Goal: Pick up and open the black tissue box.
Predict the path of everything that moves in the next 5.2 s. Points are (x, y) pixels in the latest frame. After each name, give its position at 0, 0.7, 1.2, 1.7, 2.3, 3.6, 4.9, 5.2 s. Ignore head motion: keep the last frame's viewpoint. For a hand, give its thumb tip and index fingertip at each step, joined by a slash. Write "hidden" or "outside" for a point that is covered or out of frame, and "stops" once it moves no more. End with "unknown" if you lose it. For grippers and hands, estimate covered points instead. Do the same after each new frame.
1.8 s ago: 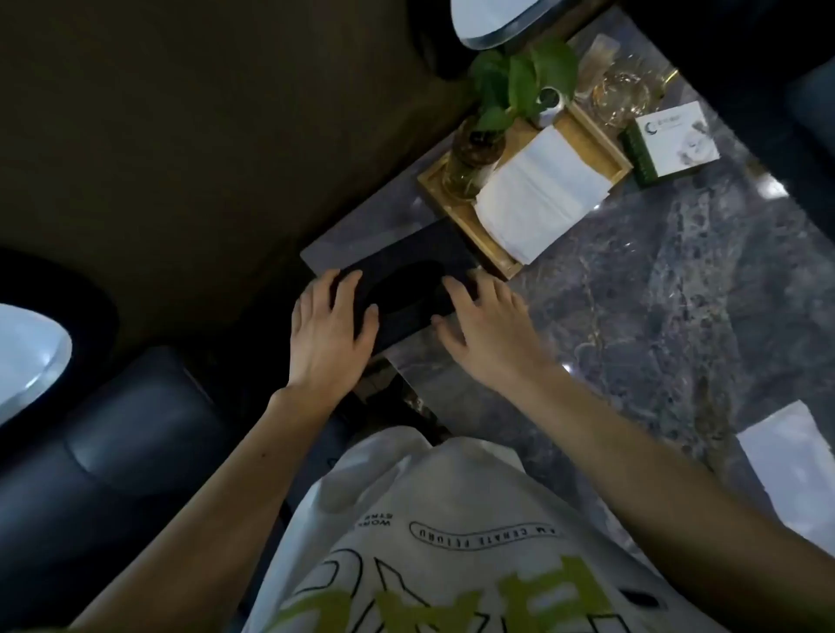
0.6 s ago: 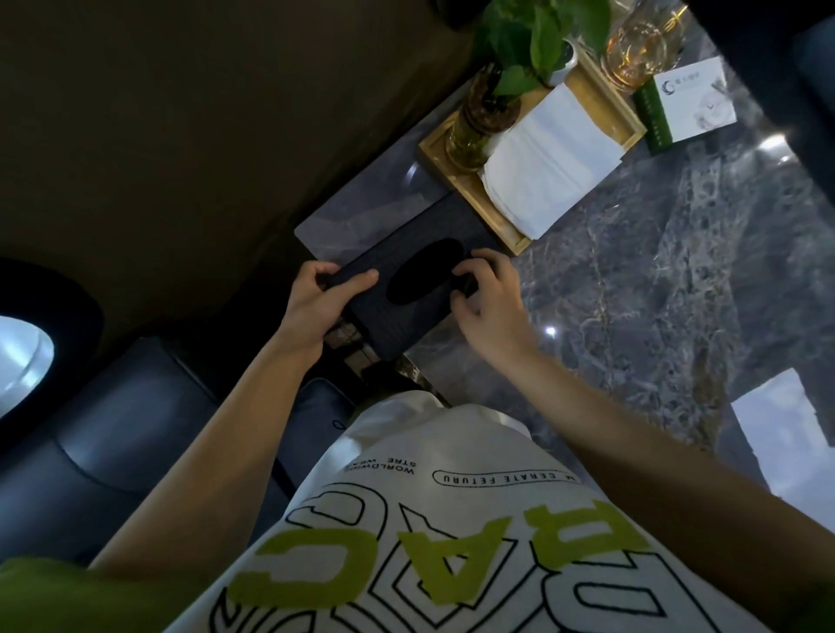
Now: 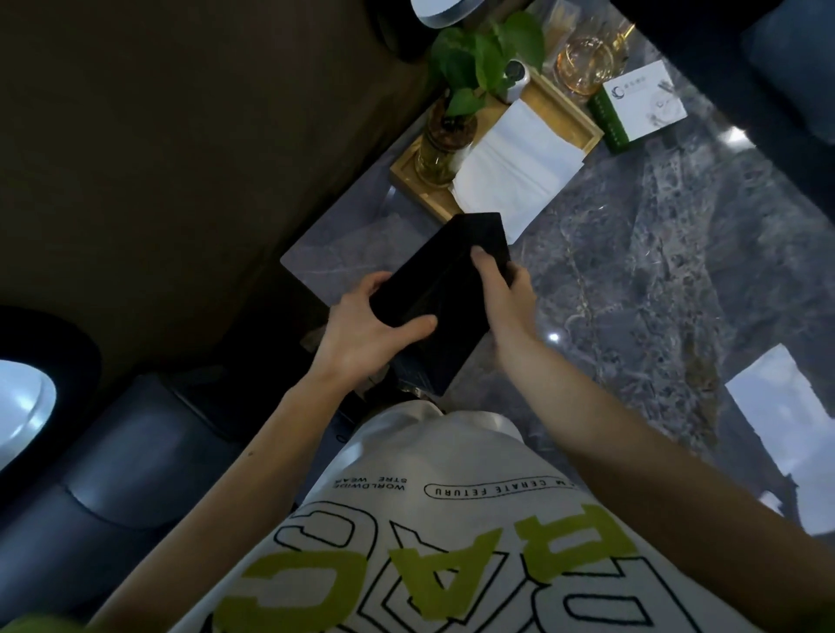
black tissue box: (444, 298) (598, 327) (693, 416) (786, 499) (802, 506) (751, 458) (755, 453) (725, 444)
left hand: (434, 320)/(403, 278) (597, 367)/(580, 314) (680, 388)/(670, 397) (781, 511)/(738, 479) (801, 543)/(760, 449) (728, 429)/(712, 427) (718, 438)/(727, 417) (672, 418)/(681, 394)
right hand: (470, 245)/(486, 261) (626, 302)/(644, 307) (751, 402)/(758, 388) outside outside (787, 462)/(784, 450) (774, 455)/(783, 433) (773, 457)/(774, 434)

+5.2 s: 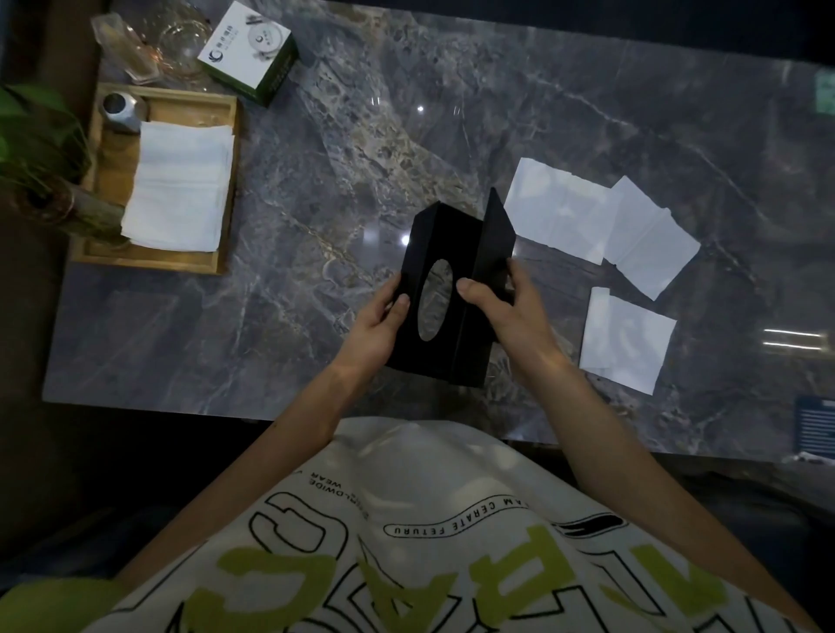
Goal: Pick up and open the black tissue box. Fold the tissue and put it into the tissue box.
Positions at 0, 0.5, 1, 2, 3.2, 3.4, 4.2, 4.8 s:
black tissue box: (450, 294) (448, 308) (449, 320) (470, 321) stops
left hand: (404, 301)/(409, 273) (411, 319)/(406, 295) (406, 332)/(411, 306) (397, 334)/(404, 309) (396, 337)/(397, 306) (409, 318)/(391, 296) (578, 236)/(539, 220) (574, 213)/(531, 231)
right hand: (455, 285)/(476, 257) (477, 301)/(485, 270) (485, 316)/(483, 289) (544, 342)/(561, 296) (505, 352)/(508, 309) (515, 337)/(518, 296) (593, 215)/(604, 180) (578, 175)/(571, 156)

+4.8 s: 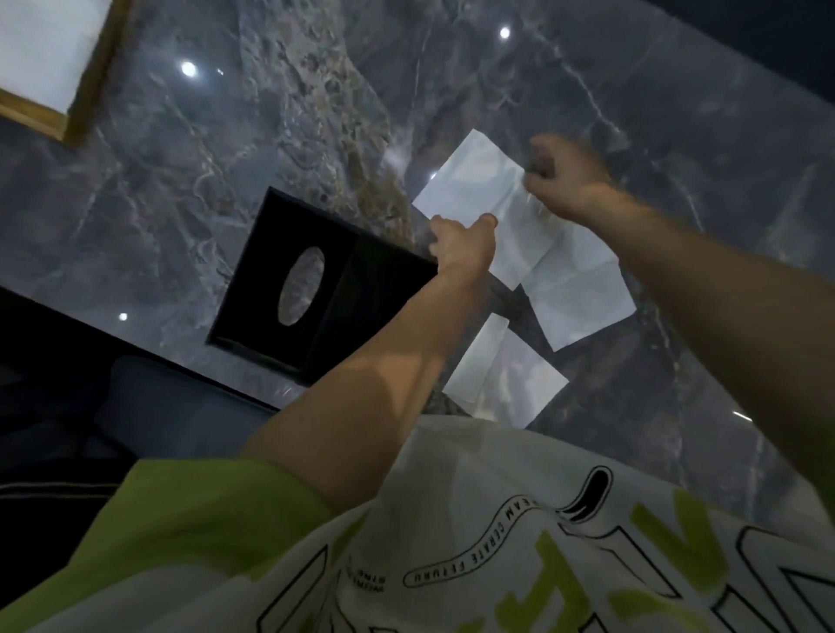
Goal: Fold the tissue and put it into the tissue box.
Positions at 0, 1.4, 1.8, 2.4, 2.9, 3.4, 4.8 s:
white tissue sheet: (493, 202) (514, 201) (467, 236) (322, 285) (318, 280) (289, 268) (291, 299)
left hand: (490, 221)/(447, 224) (484, 207)/(482, 209) (418, 239)/(422, 226) (259, 242)/(252, 216) (255, 269)/(259, 257) (220, 240)/(226, 243) (232, 285)/(233, 281)
right hand: (524, 176)/(532, 148) (559, 180)/(563, 186) (520, 214)/(517, 212) (346, 279)/(397, 243) (339, 289)/(337, 274) (323, 274)/(319, 273) (287, 302)/(293, 282)

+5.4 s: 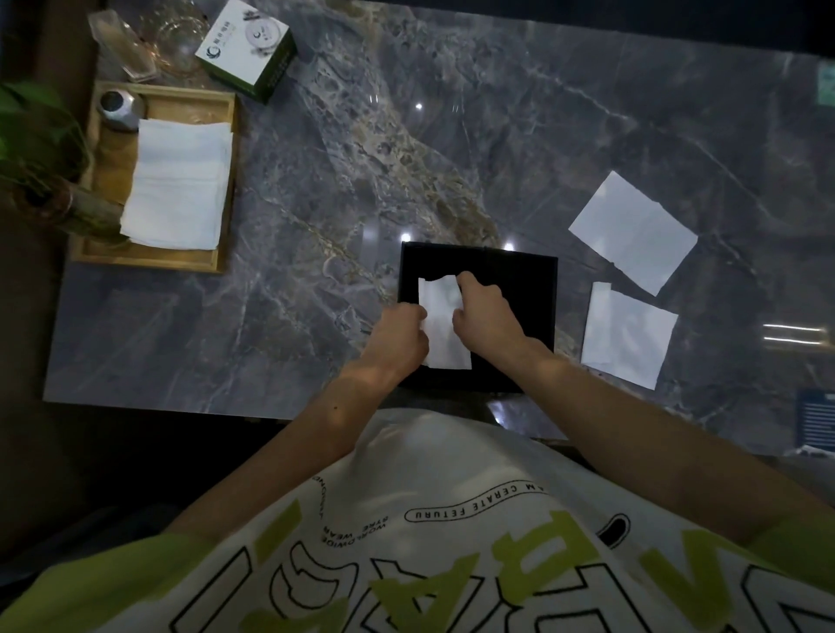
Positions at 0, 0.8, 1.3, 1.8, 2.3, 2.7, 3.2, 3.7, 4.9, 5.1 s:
white tissue sheet: (629, 335) (629, 335) (629, 335) (629, 335) (629, 335) (629, 335) (629, 335) (632, 334) (638, 331) (658, 320)
left hand: (410, 329)/(421, 338) (427, 334)/(420, 329) (438, 349)/(432, 327) (433, 346)/(425, 330) (432, 335)/(436, 329) (507, 319)/(513, 291) (628, 342)/(614, 302) (630, 352)/(591, 321) (606, 318)/(605, 317) (627, 304)/(622, 304)
right hand: (468, 309)/(458, 292) (455, 315)/(446, 288) (463, 313)/(448, 293) (461, 331)/(451, 304) (468, 316)/(458, 281) (546, 323)/(556, 289) (642, 325)/(645, 294) (647, 316)/(645, 289) (650, 303)/(664, 310) (673, 296)/(682, 304)

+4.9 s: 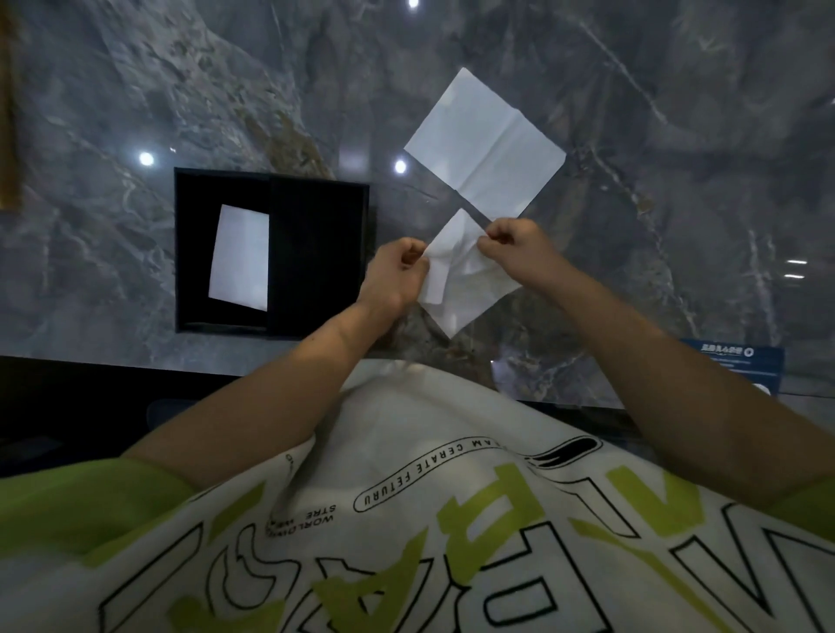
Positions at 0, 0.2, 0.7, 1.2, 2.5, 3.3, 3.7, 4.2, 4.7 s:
white tissue sheet: (465, 273) (471, 260) (415, 260) (282, 237) (175, 235) (181, 250) (162, 237) (170, 257) (193, 266)
left hand: (425, 258)/(430, 257) (429, 242)/(434, 242) (387, 271)/(383, 239) (248, 245)/(250, 208) (117, 239)/(87, 243) (131, 205)/(165, 242) (93, 201)/(140, 253) (137, 234)/(143, 216) (168, 249)/(157, 231)
right hand: (480, 240)/(486, 249) (489, 232)/(490, 241) (452, 238)/(446, 236) (317, 241)/(318, 226) (234, 222)/(205, 200) (234, 213)/(203, 221) (206, 165)/(179, 206) (197, 224)/(183, 199) (208, 261)/(209, 229)

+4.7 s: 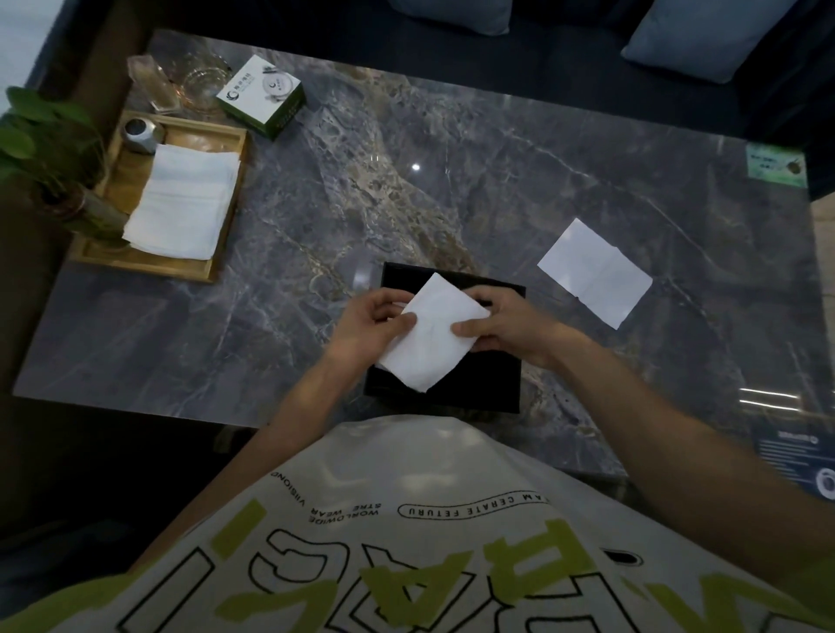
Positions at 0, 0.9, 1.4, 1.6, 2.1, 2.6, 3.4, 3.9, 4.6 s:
white tissue sheet: (433, 332) (420, 334) (413, 317) (413, 315) (421, 330) (422, 332) (412, 327) stops
left hand: (412, 317)/(414, 302) (395, 336)/(398, 323) (384, 323)/(387, 302) (384, 325)/(388, 304) (396, 349)/(402, 343) (396, 355)/(399, 342) (412, 359)/(407, 333) (410, 363)/(402, 342) (493, 310)/(486, 282)
right hand: (450, 328)/(450, 304) (434, 325)/(433, 299) (427, 329)/(439, 286) (431, 328)/(441, 284) (430, 339)/(423, 333) (432, 357)/(432, 352) (433, 343)/(426, 334) (430, 350)/(425, 329) (529, 310)/(530, 279)

